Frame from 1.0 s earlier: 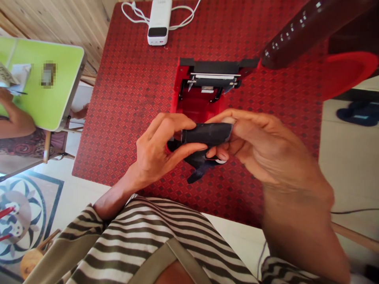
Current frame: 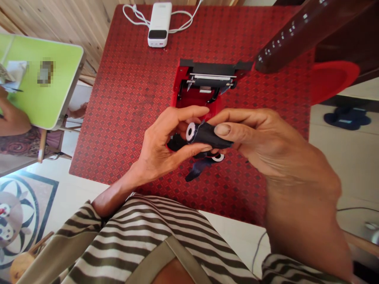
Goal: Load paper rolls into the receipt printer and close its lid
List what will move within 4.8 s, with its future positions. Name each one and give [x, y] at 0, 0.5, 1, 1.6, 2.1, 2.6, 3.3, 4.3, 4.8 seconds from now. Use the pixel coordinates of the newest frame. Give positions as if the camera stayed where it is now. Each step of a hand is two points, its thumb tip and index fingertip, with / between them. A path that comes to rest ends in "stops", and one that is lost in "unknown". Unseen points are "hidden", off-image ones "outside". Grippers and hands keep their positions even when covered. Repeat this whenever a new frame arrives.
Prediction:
black paper roll with white ends: [204, 134] [205, 132] [201, 125] [194, 121] [191, 123] [191, 117] [195, 119] [192, 122] [197, 121]
left hand: [208, 146]/[206, 112] [213, 144]/[212, 123] [208, 140]/[205, 120] [189, 163]/[193, 136] [174, 145]/[176, 137] [179, 128]/[187, 124] [179, 120]/[179, 132] [182, 127]/[191, 124] [186, 123]/[191, 128]
right hand: [203, 125]/[206, 136] [208, 116]/[209, 129] [202, 124]/[198, 124] [192, 127]/[199, 130] [191, 121]/[192, 124] [199, 122]/[196, 124] [205, 116]/[199, 125] [200, 123]/[191, 129] [202, 121]/[193, 121]

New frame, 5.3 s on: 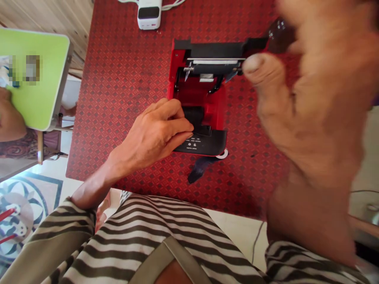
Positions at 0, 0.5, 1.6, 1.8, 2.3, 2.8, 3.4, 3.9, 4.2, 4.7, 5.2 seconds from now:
black paper roll with white ends: hidden hidden hidden [50, 125] [50, 125] [146, 134] [162, 147] [162, 147] [162, 147] [155, 152] [148, 156]
red and black receipt printer: [200, 99] [200, 111] [199, 114] [198, 114] [199, 117] [194, 117] [199, 116] [200, 114] [199, 102] stops
left hand: [188, 128]/[187, 137] [181, 134]/[182, 143] [173, 117]/[167, 91] [171, 117]/[167, 94] [176, 137]/[168, 107] [152, 144]/[148, 121] [170, 129]/[169, 109] [166, 129]/[169, 111] [163, 128]/[168, 111] [154, 106]/[152, 85] [162, 116]/[158, 95]
right hand: [252, 61]/[242, 14] [233, 122]/[204, 116] [223, 141]/[201, 122] [224, 142]/[208, 120] [236, 143]/[235, 125] [238, 147]/[244, 126] [158, 175]/[150, 179] [161, 177]/[152, 182] [155, 176]/[149, 180] [137, 133]/[123, 117] [226, 168]/[206, 159]

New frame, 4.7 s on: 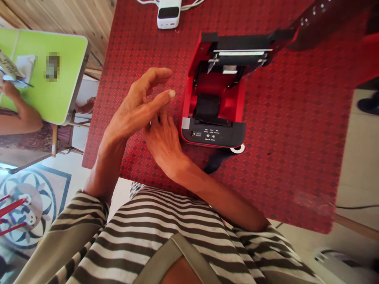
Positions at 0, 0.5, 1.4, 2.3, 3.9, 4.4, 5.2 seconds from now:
black paper roll with white ends: [208, 106] [208, 106] [208, 106] [208, 106] [312, 72] [261, 87] [243, 155]
black paper roll with white ends: [169, 145] [162, 149] [186, 157] [191, 157] stops
red and black receipt printer: [219, 93] [219, 93] [223, 95] [216, 92] [224, 91] stops
left hand: [175, 97]/[172, 79] [182, 107]/[176, 89] [202, 110]/[200, 92] [190, 121]/[183, 98] [188, 120]/[184, 96] [187, 119]/[183, 96] [185, 123]/[183, 97]
right hand: [151, 127]/[139, 111] [243, 163]/[222, 154] [203, 158]/[191, 147] [230, 124]/[218, 126] [297, 75]/[297, 73] [240, 107]/[240, 110] [228, 165]/[241, 145]

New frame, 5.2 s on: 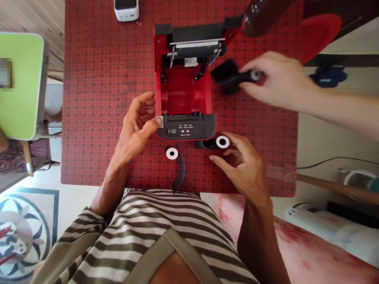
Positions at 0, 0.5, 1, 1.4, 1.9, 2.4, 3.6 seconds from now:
black paper roll with white ends: [219, 143] [255, 140] [205, 115] [186, 97] [204, 107] [195, 122] [196, 124]
red and black receipt printer: [186, 88] [184, 89] [180, 91] [178, 88] [179, 84] stops
left hand: [159, 123]/[154, 96] [161, 121]/[155, 97] [165, 121]/[159, 100] [167, 121]/[160, 101] [163, 119]/[159, 100] [166, 147]/[166, 139] [158, 184]/[151, 169]
right hand: [208, 154]/[216, 134] [225, 147]/[230, 128] [184, 147]/[199, 108] [185, 109]/[179, 102] [198, 125]/[195, 101] [191, 131]/[185, 112] [187, 140]/[181, 114]

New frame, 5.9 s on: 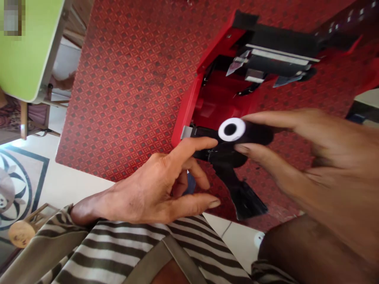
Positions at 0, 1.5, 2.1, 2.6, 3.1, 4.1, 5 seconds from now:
black paper roll with white ends: [243, 133] [213, 113] stops
red and black receipt printer: [232, 95] [232, 95] [231, 97] [228, 97] [227, 101] [224, 116] [221, 117]
left hand: [219, 218]/[222, 148] [195, 131]/[180, 121] [191, 130]/[183, 114] [188, 132]/[181, 112] [188, 133]/[183, 112] [198, 117]/[190, 96] [188, 132]/[184, 110]
right hand: [234, 139]/[231, 122] [211, 149]/[203, 141] [224, 150]/[215, 149] [215, 156]/[212, 151] unknown

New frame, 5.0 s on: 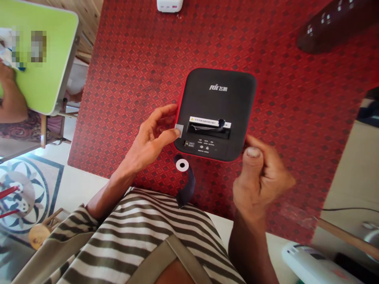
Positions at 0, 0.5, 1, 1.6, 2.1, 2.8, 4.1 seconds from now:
black paper roll with white ends: [205, 112] [205, 112] [205, 112] [205, 107] [206, 106] [311, 104] [256, 116]
red and black receipt printer: [216, 114] [215, 115] [217, 96] stops
left hand: [183, 130]/[179, 111] [180, 131]/[180, 109] [179, 130]/[179, 110] [173, 112]/[176, 108] [174, 112]/[178, 112] [170, 113]/[174, 112] [170, 114]/[174, 113]
right hand: [243, 147]/[239, 135] [242, 151]/[230, 143] [257, 131]/[243, 122] [202, 112]/[200, 112] [206, 116]/[201, 110] [283, 109]/[295, 103] [183, 167]/[174, 157]

